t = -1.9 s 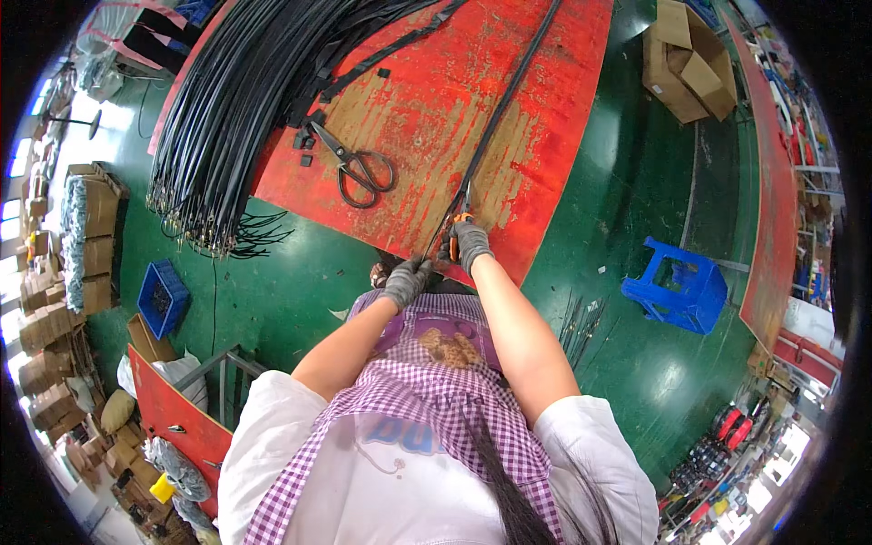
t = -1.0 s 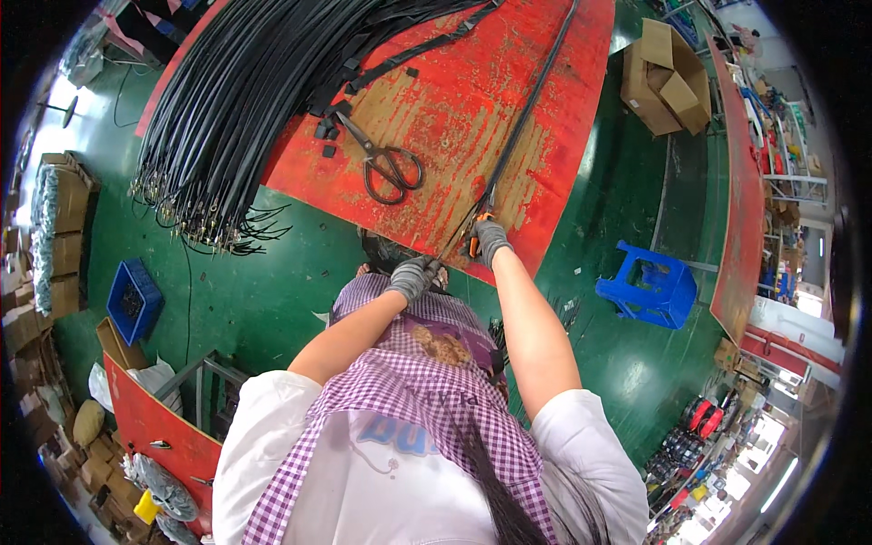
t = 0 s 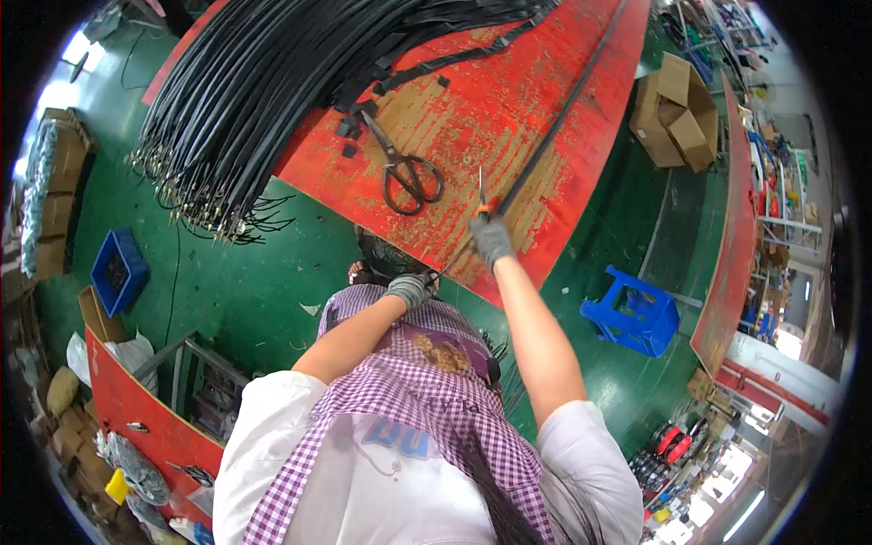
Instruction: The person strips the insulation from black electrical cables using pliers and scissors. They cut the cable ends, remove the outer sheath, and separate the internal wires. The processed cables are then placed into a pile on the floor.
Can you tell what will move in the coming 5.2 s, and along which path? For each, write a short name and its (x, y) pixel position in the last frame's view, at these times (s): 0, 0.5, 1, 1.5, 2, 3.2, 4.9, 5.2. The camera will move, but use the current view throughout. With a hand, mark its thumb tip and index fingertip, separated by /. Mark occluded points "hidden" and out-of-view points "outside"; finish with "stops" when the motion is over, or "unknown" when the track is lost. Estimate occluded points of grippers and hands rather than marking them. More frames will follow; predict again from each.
orange-handled pliers: (482, 204) (469, 158) stops
large black scissors: (399, 165) (399, 163) (463, 294) (456, 289) stops
long black sleeved cable: (548, 140) (544, 155) (528, 171) (514, 188) (511, 200) (536, 163) stops
left hand: (435, 285)/(431, 280) (418, 315)/(415, 302) (402, 327)/(404, 316) (404, 341)/(409, 334) (420, 339)/(422, 335) (414, 332)/(419, 327) stops
right hand: (471, 223)/(477, 226) (410, 197)/(424, 169) (447, 302)/(450, 301) (455, 287)/(441, 296) (456, 282)/(441, 280) stops

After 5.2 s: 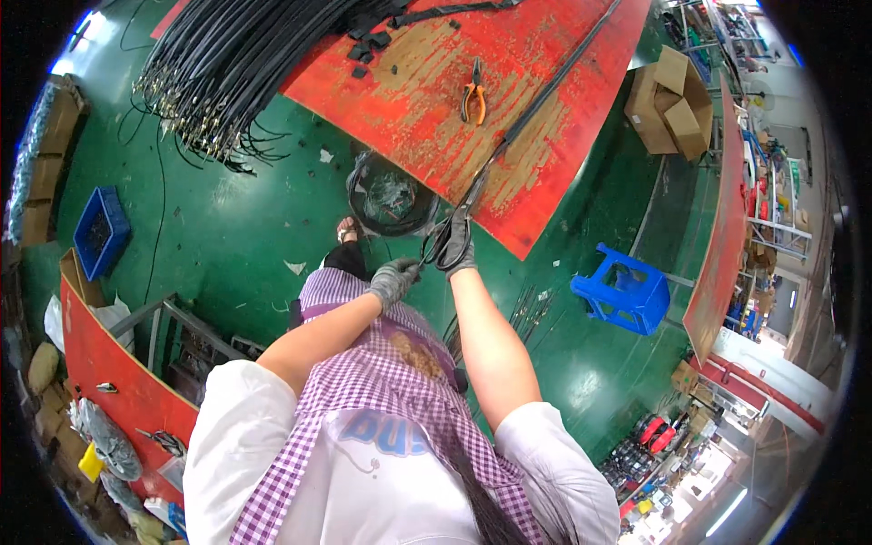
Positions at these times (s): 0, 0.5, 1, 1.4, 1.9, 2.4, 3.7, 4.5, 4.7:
large black scissors: (455, 218) (456, 219) (455, 218) (454, 222) (467, 224) (454, 297) (428, 116) stops
long black sleeved cable: (537, 105) (530, 113) (530, 112) (531, 111) (531, 110) (531, 108) (556, 89) outside hidden
long metal threading needle: hidden hidden hidden hidden hidden hidden (465, 217) (525, 210) (539, 208)
left hand: (417, 269)/(419, 265) (419, 276)/(420, 267) (419, 271)/(422, 268) (426, 274)/(425, 271) (417, 265)/(422, 267) (414, 267)/(418, 271) (481, 155)/(480, 150) outside unknown
right hand: (461, 211)/(447, 214) (462, 209)/(448, 206) (464, 209)/(448, 213) (461, 210)/(448, 207) (459, 229)/(458, 231) (449, 313)/(454, 295) (451, 256)/(452, 247) (524, 254)/(513, 263) (542, 236)/(530, 246)

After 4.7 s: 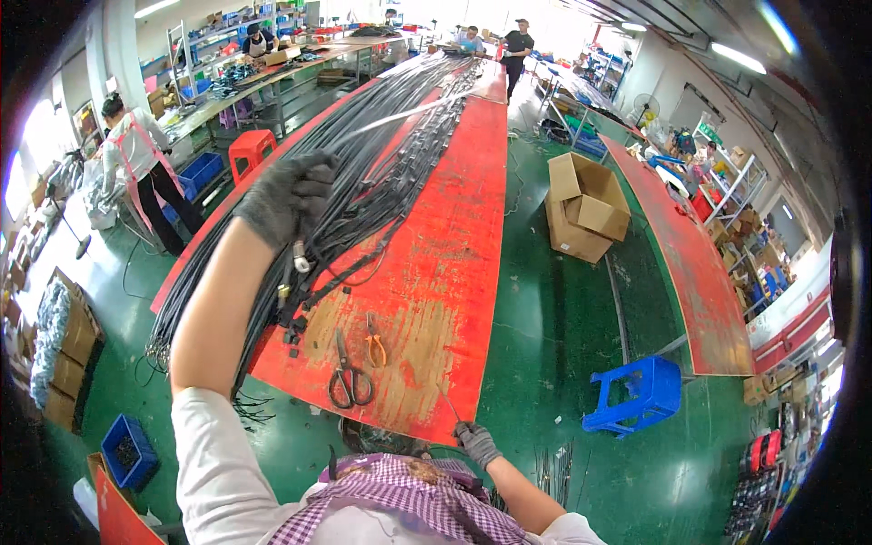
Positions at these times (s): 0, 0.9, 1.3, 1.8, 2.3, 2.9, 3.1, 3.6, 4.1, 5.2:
long black sleeved cable: (381, 124) (243, 310) (235, 343) (232, 343) (234, 340) (235, 320) hidden hidden hidden hidden
long metal threading needle: (450, 406) (404, 448) (379, 456) (374, 453) (375, 457) (368, 456) (361, 436) hidden hidden hidden
left hand: (319, 157)/(334, 162) (227, 385)/(228, 385) (219, 398)/(220, 392) (216, 390)/(219, 390) (221, 404)/(220, 402) (219, 397)/(216, 394) (267, 404)/(273, 397) (310, 369)/(310, 367) (332, 359)/(328, 352) (331, 357)/(326, 356)
right hand: (459, 425)/(458, 436) (403, 466)/(408, 466) (394, 479)/(396, 479) (384, 473)/(386, 473) (382, 478)/(386, 479) (378, 479)/(376, 473) (349, 464)/(346, 454) (347, 432)/(352, 426) (400, 338)/(407, 339) (414, 105)/(409, 108)

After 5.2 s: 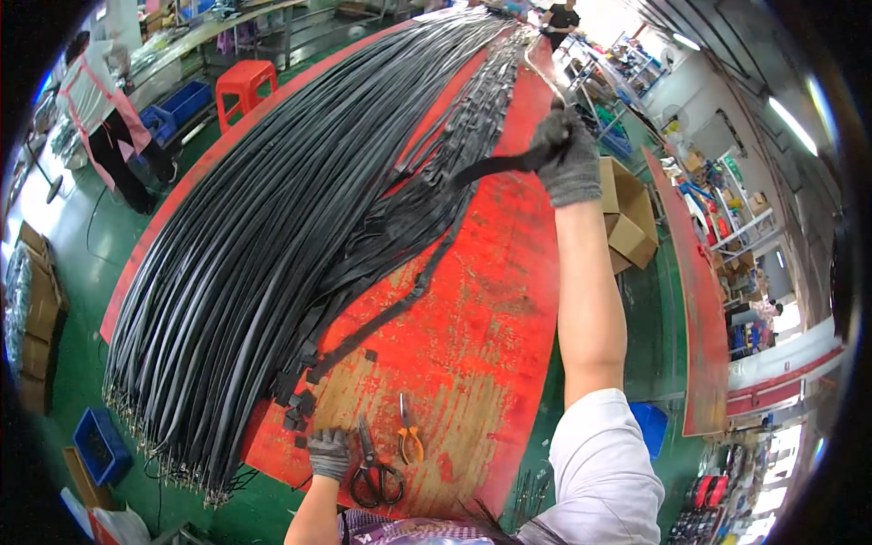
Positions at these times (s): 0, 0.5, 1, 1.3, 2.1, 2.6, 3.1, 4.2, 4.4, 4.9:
flat black sleeve: (548, 89) (530, 367) outside stops
black cable with ring terminal: hidden hidden hidden hidden hidden outside outside (498, 531) (477, 532) (484, 524)
left hand: (346, 440)/(339, 436) (343, 437)/(340, 431) (342, 451)/(342, 455) (372, 519)/(375, 513) outside (484, 544)/(480, 544) (497, 537)/(491, 538) (521, 522)/(520, 516) (488, 532)/(485, 527) outside
right hand: (561, 113)/(550, 114) (484, 372)/(480, 378) (442, 488)/(437, 491) outside outside outside outside (505, 517)/(502, 516) (498, 530)/(496, 530) (508, 527)/(510, 527)

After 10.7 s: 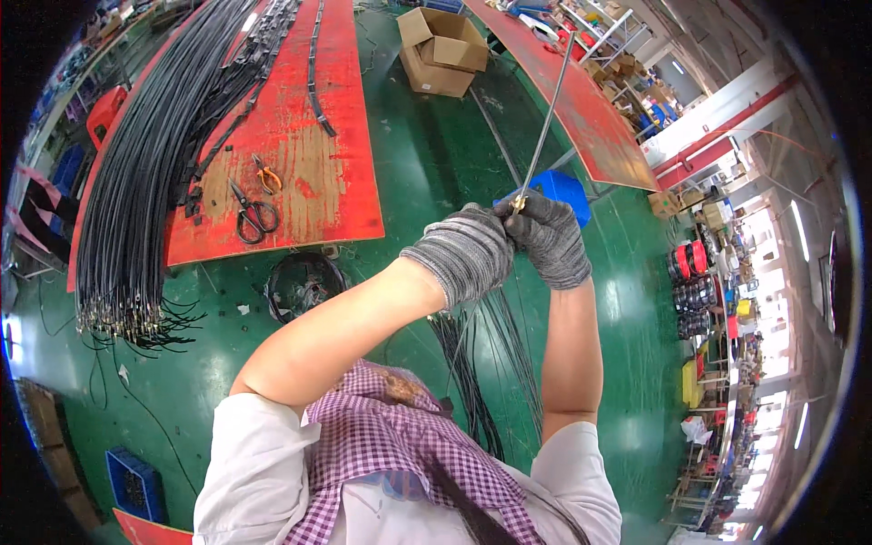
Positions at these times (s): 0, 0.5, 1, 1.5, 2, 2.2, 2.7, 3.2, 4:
orange-handled pliers: (264, 173) (264, 173) (264, 173) (264, 173) (264, 173) (264, 173) (264, 173) (263, 170) (227, 171)
large black scissors: (251, 213) (251, 213) (251, 213) (251, 213) (251, 213) (251, 213) (251, 213) (251, 213) (216, 202)
black cable with ring terminal: (443, 313) (442, 315) (451, 319) (382, 337) (343, 309) (324, 311) hidden hidden hidden
thin wire with brass terminal: (516, 211) (541, 207) (490, 195) (372, 268) (335, 245) (314, 240) (284, 250) (250, 276) (241, 273)
long metal threading needle: (549, 116) (585, 121) (525, 124) (380, 213) (335, 198) (314, 196) (278, 212) (241, 234) (231, 238)
left hand: (497, 257)/(489, 242) (522, 238)/(527, 245) (470, 224)/(473, 223) (366, 284)/(370, 273) (338, 259)/(344, 258) (313, 258)/(320, 256) (288, 279)/(292, 265) (248, 289)/(250, 281) (248, 284)/(250, 283)
right hand: (506, 222)/(501, 213) (536, 219)/(522, 213) (492, 206)/(474, 207) (378, 271)/(370, 270) (334, 245)/(330, 248) (310, 240)/(309, 244) (278, 246)/(278, 250) (257, 217)/(265, 184) (224, 219)/(234, 200)

